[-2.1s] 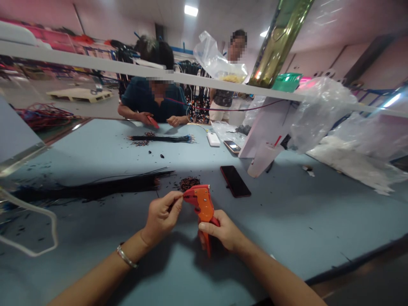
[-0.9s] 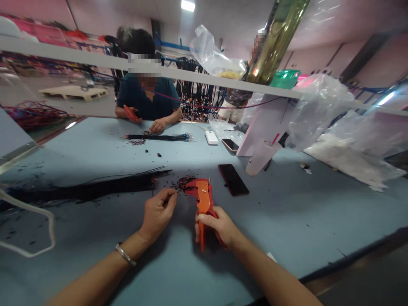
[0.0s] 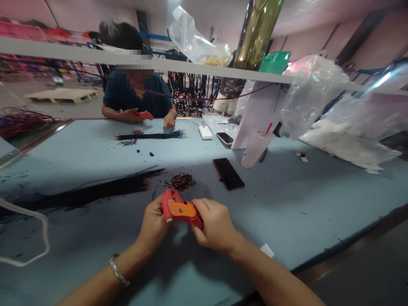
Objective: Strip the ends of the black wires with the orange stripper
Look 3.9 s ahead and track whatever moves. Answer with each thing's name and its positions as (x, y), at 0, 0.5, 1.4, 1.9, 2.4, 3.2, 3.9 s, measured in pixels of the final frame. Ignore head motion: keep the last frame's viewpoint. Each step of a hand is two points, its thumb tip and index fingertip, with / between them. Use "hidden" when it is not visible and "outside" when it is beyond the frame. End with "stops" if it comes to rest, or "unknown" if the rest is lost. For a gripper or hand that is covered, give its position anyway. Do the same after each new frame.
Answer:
orange wire stripper: (183, 211) (182, 207) (180, 197) (179, 197) (192, 185) (205, 193) (207, 193)
left hand: (181, 205)/(179, 207) (182, 203)/(181, 206) (179, 197)/(178, 201) (180, 196)/(176, 202) (168, 190)/(168, 192) (166, 191)/(167, 195) (167, 192)/(169, 198)
right hand: (195, 222)/(190, 210) (194, 216)/(191, 204) (189, 205)/(191, 199) (188, 203)/(191, 198) (193, 197)/(193, 192) (205, 199)/(197, 201) (207, 194)/(202, 196)

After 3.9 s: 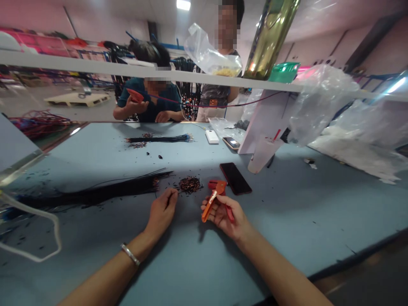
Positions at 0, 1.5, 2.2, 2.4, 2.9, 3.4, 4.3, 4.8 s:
orange wire stripper: (215, 196) (215, 197) (210, 199) (207, 202) (202, 212) (201, 212) (211, 197) (214, 195)
right hand: (215, 197)/(210, 199) (213, 198)/(209, 200) (207, 209)/(202, 205) (207, 216)/(199, 212) (207, 232)/(194, 225) (203, 238)/(193, 226) (217, 210)/(203, 203) (216, 201)/(206, 199)

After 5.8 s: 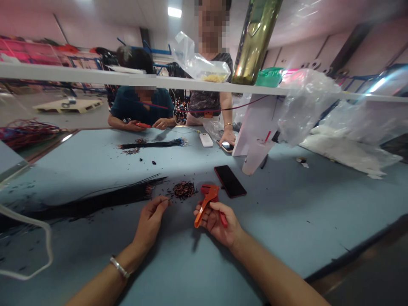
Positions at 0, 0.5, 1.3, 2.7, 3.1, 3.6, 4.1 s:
single black wire: (154, 200) (153, 201) (152, 201) (151, 201) (148, 193) (150, 224) (130, 226)
left hand: (169, 201)/(170, 207) (174, 204)/(172, 212) (167, 200)/(171, 207) (171, 201)/(167, 214) (159, 196)/(162, 195) (179, 231)/(190, 228) (180, 223)/(188, 223)

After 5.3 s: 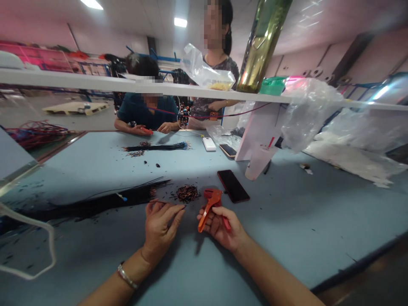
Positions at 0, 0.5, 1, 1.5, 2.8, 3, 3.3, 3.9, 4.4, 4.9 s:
single black wire: (150, 201) (147, 201) (144, 203) (148, 199) (142, 201) (135, 219) (139, 227) (142, 212) (140, 215) (152, 201)
left hand: (181, 210)/(185, 209) (178, 208)/(181, 208) (174, 205)/(177, 205) (173, 204)/(175, 204) (170, 206)/(173, 201) (170, 204)/(174, 201) (172, 206)/(177, 203) (167, 201)/(169, 200) (172, 204)/(175, 201) (173, 207)/(177, 206)

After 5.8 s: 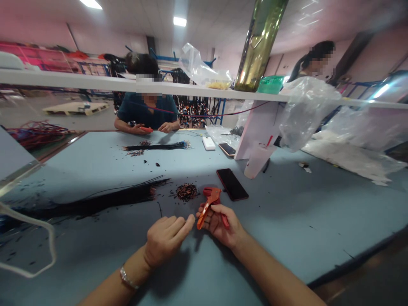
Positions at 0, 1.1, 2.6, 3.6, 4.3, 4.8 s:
orange wire stripper: (210, 203) (212, 201) (196, 218) (202, 211) (199, 217) (197, 219)
single black wire: (161, 212) (160, 201) (161, 204) (160, 206) (161, 208) (160, 211)
left hand: (184, 224)/(195, 220) (171, 202)/(173, 201) (170, 201)/(172, 201) (171, 200)/(172, 201) (175, 202)/(177, 202) (176, 203)/(179, 203)
right hand: (211, 207)/(205, 206) (214, 210)/(204, 205) (201, 239)/(188, 230) (200, 240)/(192, 229) (204, 241)/(192, 237) (204, 242)/(194, 241)

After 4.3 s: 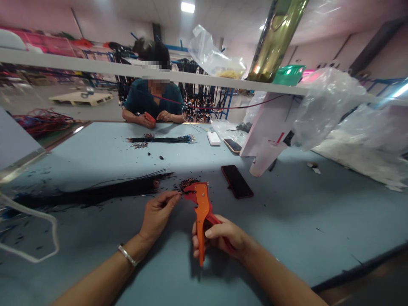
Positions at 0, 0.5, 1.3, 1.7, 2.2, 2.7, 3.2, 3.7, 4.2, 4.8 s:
right hand: (207, 237)/(195, 232) (207, 239)/(197, 236) (206, 238)/(197, 237) (205, 238)/(197, 236) (207, 237)/(197, 236) (207, 237)/(198, 236) (209, 232)/(200, 230) (206, 236)/(199, 235) (205, 236)/(202, 238) (208, 238)/(205, 241)

